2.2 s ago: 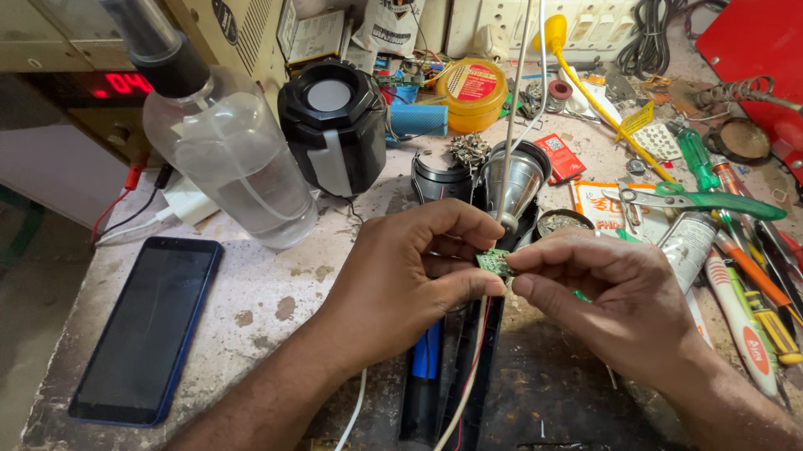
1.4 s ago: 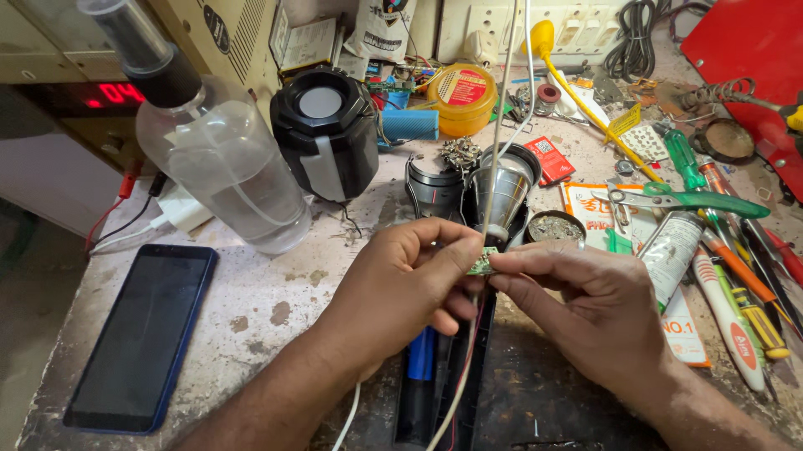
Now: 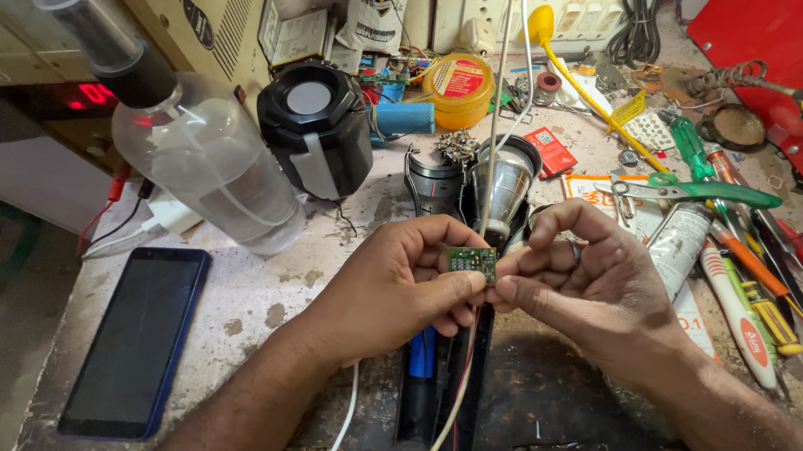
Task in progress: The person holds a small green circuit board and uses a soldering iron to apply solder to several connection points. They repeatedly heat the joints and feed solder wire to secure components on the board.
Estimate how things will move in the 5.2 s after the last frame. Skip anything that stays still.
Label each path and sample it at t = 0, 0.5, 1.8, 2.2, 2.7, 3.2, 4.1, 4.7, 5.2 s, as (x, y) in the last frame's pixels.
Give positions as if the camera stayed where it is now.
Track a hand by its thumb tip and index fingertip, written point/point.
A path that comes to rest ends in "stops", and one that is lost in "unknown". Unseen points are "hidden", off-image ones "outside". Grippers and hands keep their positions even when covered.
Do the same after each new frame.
small green circuit board: (472, 262) (477, 266) (436, 232) (436, 238) (440, 245) (434, 245) (418, 228) (410, 231) (413, 236)
green-handled screwdriver: (580, 293) (580, 293) (580, 293) (580, 293) (609, 250) (565, 194) (490, 314) (635, 322) (564, 350)
small round flux tin: (545, 219) (545, 219) (545, 219) (545, 219) (545, 219) (548, 227) (427, 311) (425, 308) (427, 315)
left hand: (480, 279)/(487, 255) (483, 287)/(484, 266) (457, 251)/(461, 243) (455, 257)/(454, 261) (461, 262)/(466, 260) (457, 261)/(459, 267) (434, 227)/(446, 237) (421, 232)/(431, 236) (426, 242)/(437, 246)
right hand: (519, 285)/(538, 247) (515, 283)/(533, 243) (559, 209)/(556, 164) (578, 250)/(598, 236) (621, 285)/(669, 280) (552, 258)/(563, 183) (452, 350)/(457, 255) (562, 314)/(549, 290) (501, 334)/(506, 316)

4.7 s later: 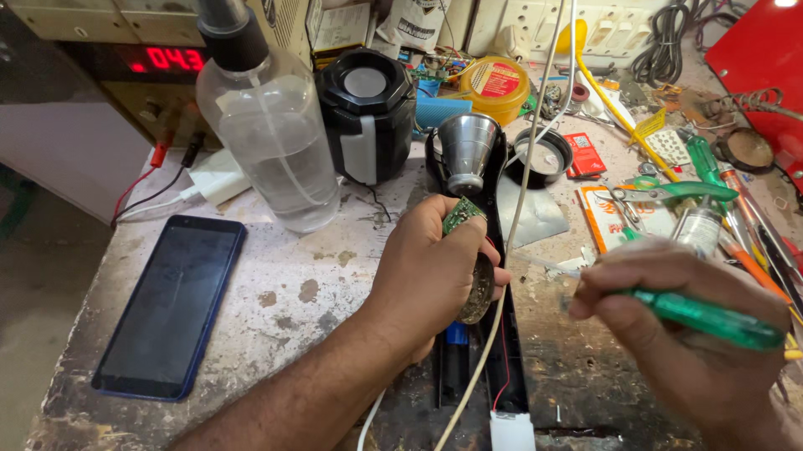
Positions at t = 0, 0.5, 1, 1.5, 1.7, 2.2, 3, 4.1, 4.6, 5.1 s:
small green circuit board: (463, 217) (468, 220) (470, 219) (488, 222) (489, 223) (485, 215) (486, 214) (483, 218) (472, 215) (477, 212)
yellow soldering iron: outside outside outside outside outside outside outside outside outside (750, 322)
green-handled screwdriver: (684, 311) (611, 335) (667, 258) (642, 236) (647, 238) (615, 266) (604, 295) (571, 290) stops
small round flux tin: (477, 288) (481, 294) (478, 292) (470, 292) (469, 292) (467, 286) (466, 287) (603, 267) stops
left hand: (476, 218)/(481, 223) (484, 226)/(489, 232) (487, 223)/(493, 232) (505, 230)/(505, 236) (505, 229)/(507, 239) (501, 220)/(507, 245) (503, 218)/(508, 231) (498, 234)/(488, 215) (493, 225)/(499, 223) (495, 224)/(501, 222)
right hand: (619, 298)/(606, 276) (553, 316)/(561, 298) (627, 252)/(605, 250) (635, 228)/(617, 217) (629, 230)/(615, 221) (589, 264)/(592, 249) (575, 304)/(590, 258) (759, 216)/outside outside (748, 350)/(758, 315)

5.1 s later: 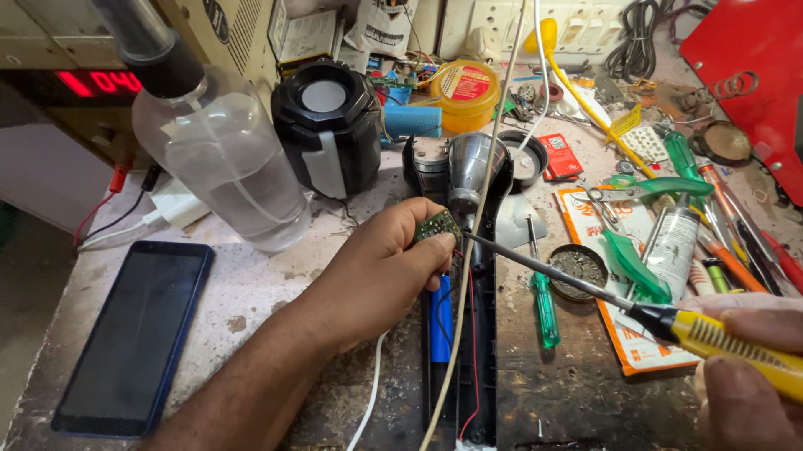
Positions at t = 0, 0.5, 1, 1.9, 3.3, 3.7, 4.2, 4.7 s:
yellow soldering iron: (709, 338) (692, 331) (694, 331) (713, 333) outside outside outside outside
left hand: (454, 239)/(463, 235) (456, 244)/(465, 234) (456, 243)/(465, 237) (461, 243)/(463, 240) (467, 241)/(455, 229) (494, 190)/(452, 176) (589, 72)/(589, 81) (623, 99)/(618, 79)
right hand: (722, 355)/(730, 318) (710, 350)/(719, 313) (714, 331)/(705, 303) (725, 324)/(720, 304) (800, 250)/outside outside outside outside

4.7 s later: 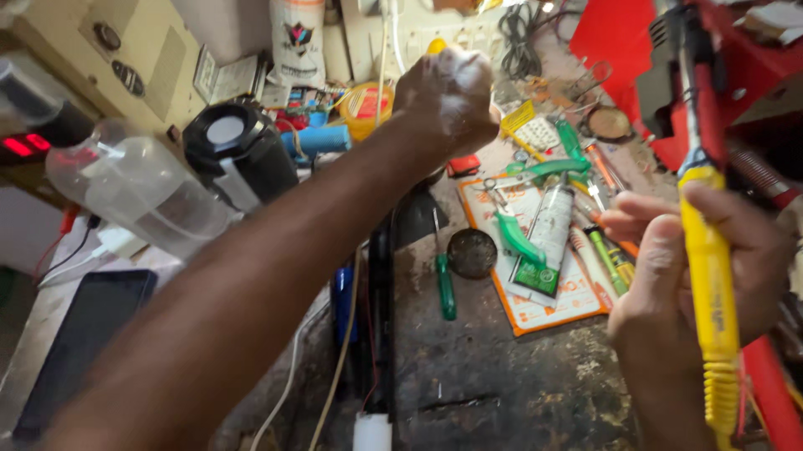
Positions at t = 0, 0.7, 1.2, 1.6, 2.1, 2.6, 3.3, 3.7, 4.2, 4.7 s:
small green circuit board: (337, 238) (337, 238) (337, 238) (337, 238) (323, 241) (292, 236) (300, 252) (301, 249) (333, 258) hidden
yellow soldering iron: (703, 213) (620, 242) (513, 255) (491, 260) (471, 262) (377, 273) (417, 258) (362, 267) (417, 204) (410, 209)
maroon solder wire spool: (443, 112) (443, 112) (443, 112) (485, 319) (475, 318) hidden hidden (433, 320) hidden hidden
opened black flashlight with reflector: (375, 294) (375, 294) (375, 294) (375, 294) (375, 294) (329, 305) (315, 315) (298, 319) (287, 320) (287, 320)
left hand: (476, 113)/(471, 97) (443, 309)/(446, 272) (316, 342)/(339, 325) (295, 287)/(285, 251) (318, 258)/(315, 228) (277, 254)/(292, 221) (307, 283)/(293, 243) (301, 268)/(305, 228) (317, 270)/(332, 243) (334, 276)/(342, 266)
right hand: (661, 223)/(698, 210) (582, 245)/(606, 229) (477, 301)/(503, 250) (451, 323)/(478, 262) (435, 333)/(452, 267) (342, 365)/(360, 280) (386, 324)/(394, 260) (359, 334)/(342, 279) (366, 264)/(407, 187) (364, 267)/(401, 196)

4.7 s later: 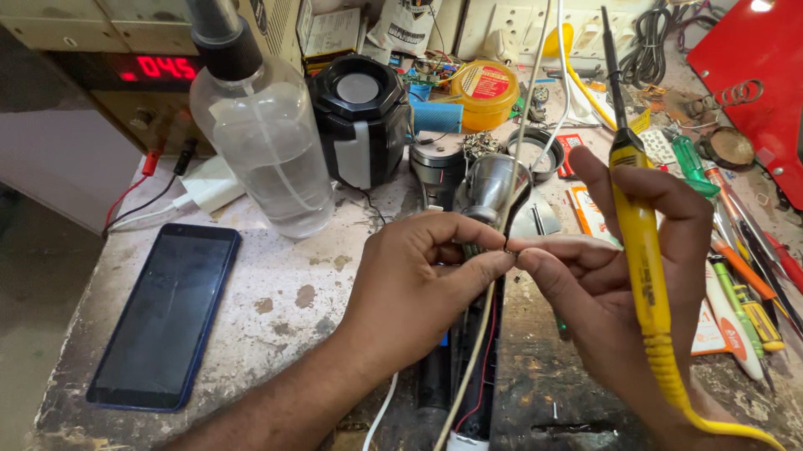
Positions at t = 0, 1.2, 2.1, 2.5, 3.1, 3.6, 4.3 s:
small green circuit board: hidden (498, 237) (507, 254) (506, 257) (504, 256) stops
yellow soldering iron: (632, 198) (631, 208) (625, 205) (623, 207) (623, 208) (616, 207) (614, 209)
left hand: (503, 260)/(504, 250) (504, 254)/(512, 210) (516, 274)/(521, 238) (521, 275)/(523, 240) (522, 272)/(524, 241) (519, 266)/(517, 228) (515, 265)/(521, 244)
right hand: (543, 256)/(623, 181) (543, 258)/(618, 189) (546, 265)/(613, 190) (544, 266)/(611, 190) (542, 268)/(612, 191) (537, 264)/(604, 187) (536, 263)/(601, 187)

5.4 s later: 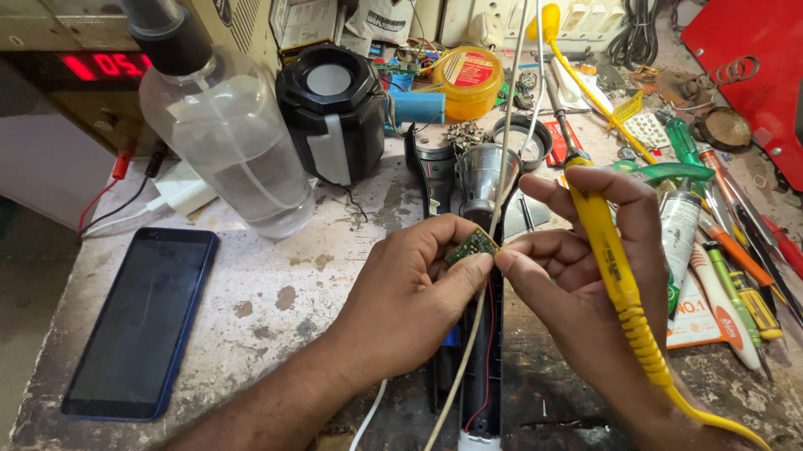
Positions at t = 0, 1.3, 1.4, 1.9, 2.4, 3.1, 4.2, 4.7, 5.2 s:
yellow soldering iron: (590, 200) (586, 202) (586, 202) (591, 203) (610, 203) outside outside outside outside
right hand: (510, 258)/(574, 178) (513, 265)/(573, 183) (513, 265)/(575, 184) (515, 262)/(578, 185) (543, 255)/(612, 181) outside unknown

